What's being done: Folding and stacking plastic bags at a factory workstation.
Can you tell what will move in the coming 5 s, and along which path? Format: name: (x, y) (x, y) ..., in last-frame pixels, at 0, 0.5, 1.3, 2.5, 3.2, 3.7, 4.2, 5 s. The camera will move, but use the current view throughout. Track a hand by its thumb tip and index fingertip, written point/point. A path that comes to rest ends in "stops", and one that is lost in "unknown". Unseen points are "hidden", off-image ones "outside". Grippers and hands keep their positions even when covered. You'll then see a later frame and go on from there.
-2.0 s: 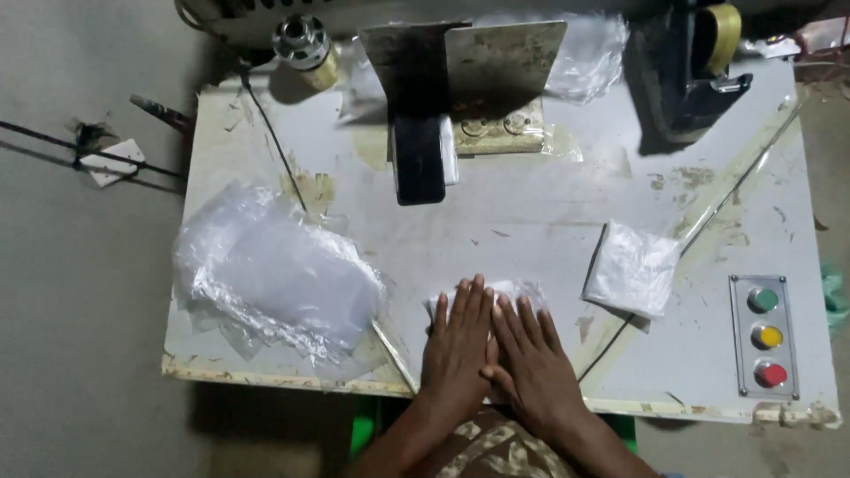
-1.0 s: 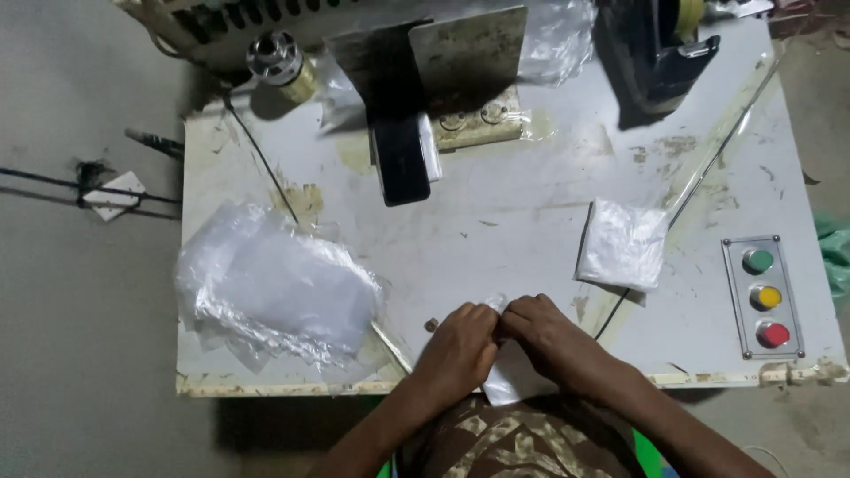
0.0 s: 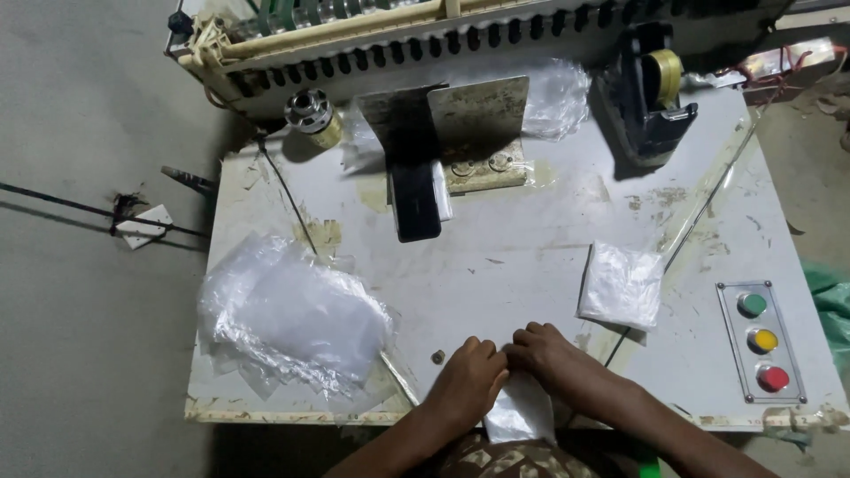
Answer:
folded plastic bag packet: (519, 406) (496, 310) (509, 295) (613, 306) (848, 370) (848, 370) hidden hidden
folded plastic bag packet: (622, 285) (622, 285) (622, 285) (622, 288) (848, 370) (848, 370) hidden hidden
left hand: (505, 374)/(502, 371) (471, 313)/(488, 293) (487, 323)/(519, 307) (611, 275)/(594, 264) (655, 340)/(660, 319) (657, 350)/(665, 334) (652, 356)/(666, 342) (636, 341)/(649, 326)
right hand: (513, 366)/(508, 367) (614, 198)/(620, 158) (671, 137)/(662, 155) (628, 325)/(638, 306) (781, 417)/(821, 415) outside outside outside

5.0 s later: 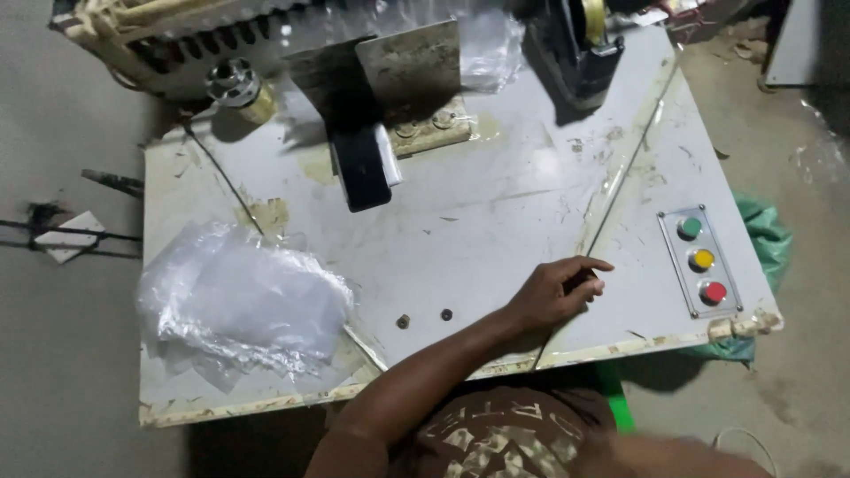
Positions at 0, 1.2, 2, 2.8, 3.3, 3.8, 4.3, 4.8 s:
stack of clear plastic bags: (489, 50) (494, 40) (497, 45) (531, 73) (537, 212) (432, 332) (368, 301) (408, 317)
stack of clear plastic bags: hidden hidden hidden hidden hidden (525, 298) (567, 247) (554, 235)
left hand: (598, 285)/(609, 270) (458, 203)/(463, 197) (392, 302)/(409, 299) (448, 205)/(424, 173) (521, 245)/(528, 257) (389, 354)/(397, 352) (334, 305)/(342, 298) (394, 333)/(385, 303)
right hand: (544, 475)/outside (528, 34)/(505, 52) (528, 34)/(497, 50) (558, 87)/(559, 84) (635, 252)/(643, 203) (468, 303)/(456, 288) (565, 226)/(572, 228) (609, 117)/(601, 104)

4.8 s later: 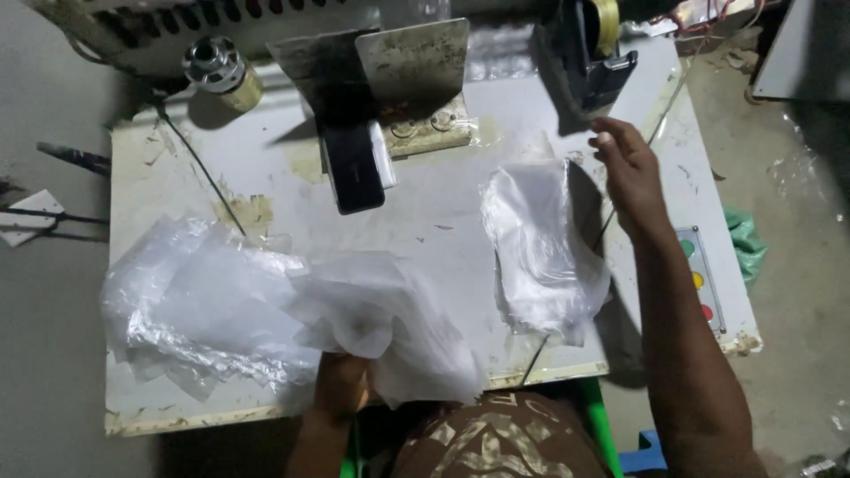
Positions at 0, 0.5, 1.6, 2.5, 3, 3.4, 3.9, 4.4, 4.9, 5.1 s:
stack of clear plastic bags: (392, 325) (453, 286) (446, 379) (463, 285) (404, 369) (415, 318) (413, 284) (447, 304) (438, 303) (442, 309)
single clear plastic bag: hidden hidden hidden (257, 317) (364, 328) (378, 289) (413, 284) (447, 304) (438, 303) (442, 309)
left hand: (377, 344)/(368, 311) (432, 299)/(432, 294) (436, 374)/(432, 366) (314, 337)/(299, 336) (390, 346)/(398, 329) (376, 328)/(370, 287) (456, 333)/(468, 311) (443, 324)/(416, 280) (433, 318)/(418, 274) (432, 323)/(408, 284)
right hand: (606, 133)/(597, 118) (460, 282)/(487, 285) (476, 351)/(443, 363) (468, 299)/(461, 280) (407, 366)/(395, 348) (434, 308)/(417, 300) (464, 304)/(452, 292) (469, 282)/(458, 273) (438, 328)/(433, 273) (450, 324)/(444, 280)

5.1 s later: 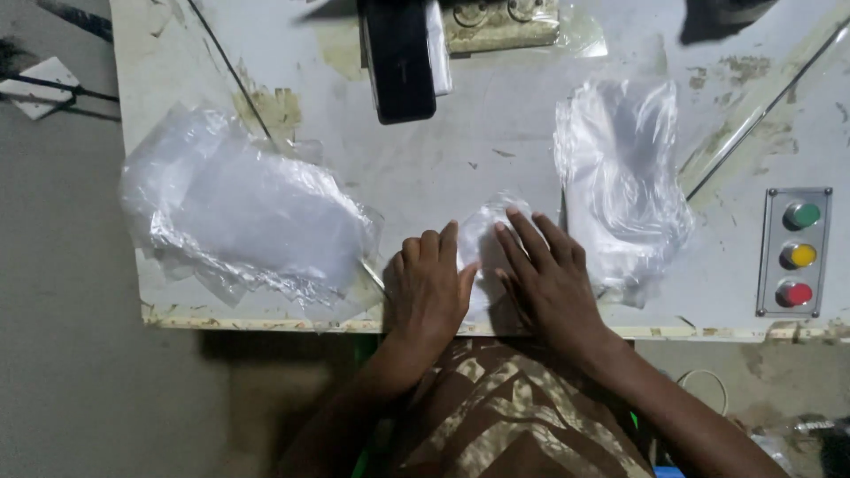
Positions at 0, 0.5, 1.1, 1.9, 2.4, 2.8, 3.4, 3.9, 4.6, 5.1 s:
stack of clear plastic bags: (489, 259) (493, 320) (486, 241) (500, 217) (522, 222) (689, 218) stops
stack of clear plastic bags: (622, 186) (622, 186) (622, 186) (622, 186) (622, 186) (622, 186) (647, 199) (503, 390) (476, 337) (478, 292)
single clear plastic bag: (489, 259) (492, 319) (484, 237) (495, 215) (518, 220) (686, 219) stops
left hand: (475, 273)/(454, 226) (479, 294)/(483, 289) (469, 231)/(489, 203) (468, 250)/(501, 227) (541, 266)/(562, 251) (514, 254)/(488, 190) (631, 226)/(563, 172) (463, 415)/(480, 406) (456, 331)/(451, 328) (415, 302)/(405, 258)
right hand: (496, 278)/(497, 228) (503, 290)/(501, 289) (529, 199)/(518, 161) outside (561, 261)/(573, 253) (593, 218)/(658, 164) (637, 218)/(648, 195) (545, 410)/(526, 404) (520, 335)/(486, 328) (484, 317)/(487, 271)

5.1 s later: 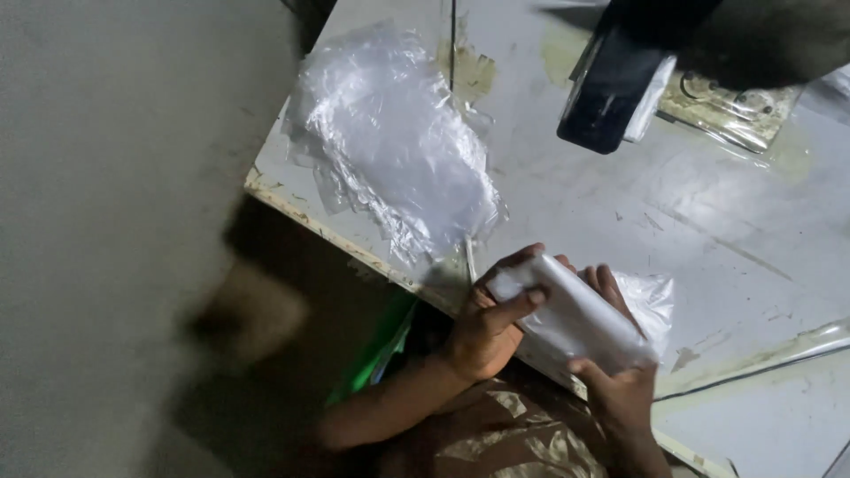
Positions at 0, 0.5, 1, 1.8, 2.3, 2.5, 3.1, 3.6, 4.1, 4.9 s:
stack of clear plastic bags: (574, 316) (757, 289) (610, 314) (629, 254) (626, 301) (653, 310) (624, 309) (596, 366) (586, 357) (629, 329)
single clear plastic bag: hidden (432, 164) (594, 294) (624, 252) (616, 298) (637, 304) (605, 302) (577, 356) (572, 349) (610, 318)
left hand: (543, 293)/(547, 249) (452, 202)/(457, 202) (550, 298)/(564, 299) (631, 339)/(676, 330) (601, 309)/(618, 251) (607, 306)/(622, 241) (591, 305)/(602, 248) (572, 330)/(582, 329) (570, 316)/(579, 308) (620, 309)/(630, 299)
right hand: (574, 342)/(592, 303) (732, 304)/(755, 288) (609, 323)/(600, 293) (657, 302)/(635, 288) (656, 293)/(624, 284) (680, 309)/(699, 279) (609, 319)/(655, 277) (598, 343)/(593, 332) (596, 320)/(584, 305) (648, 313)/(645, 297)

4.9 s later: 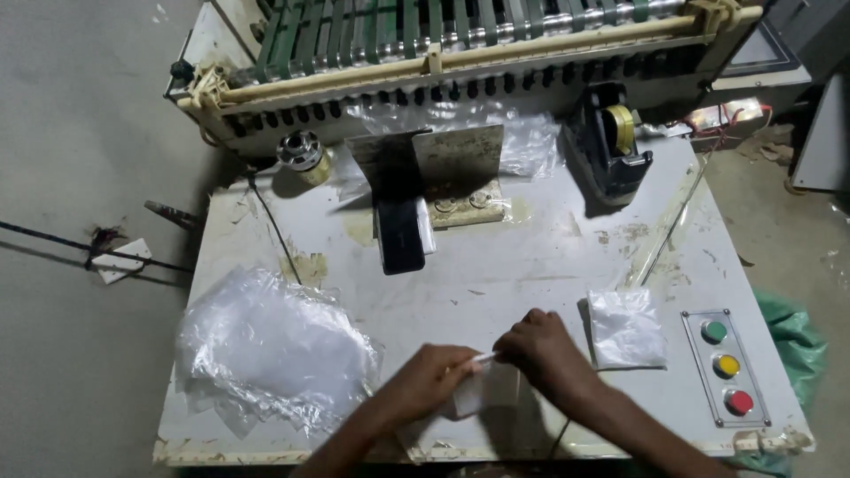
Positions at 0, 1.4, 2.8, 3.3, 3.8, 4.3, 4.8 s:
stack of clear plastic bags: (626, 329) (626, 329) (710, 308) hidden hidden hidden hidden
stack of clear plastic bags: (483, 382) (519, 318) (713, 312) hidden hidden hidden hidden
single clear plastic bag: (626, 329) (626, 329) (710, 308) hidden hidden hidden hidden
single clear plastic bag: (483, 382) (519, 318) (713, 312) hidden hidden hidden hidden
left hand: (480, 371)/(483, 360) (537, 355)/(540, 339) (598, 326)/(581, 282) unknown
right hand: (506, 361)/(497, 351) (548, 347)/(557, 338) (747, 341)/(755, 337) (794, 400)/(786, 411) (727, 276)/(718, 260) (530, 243)/(528, 229) (564, 117)/(536, 140)

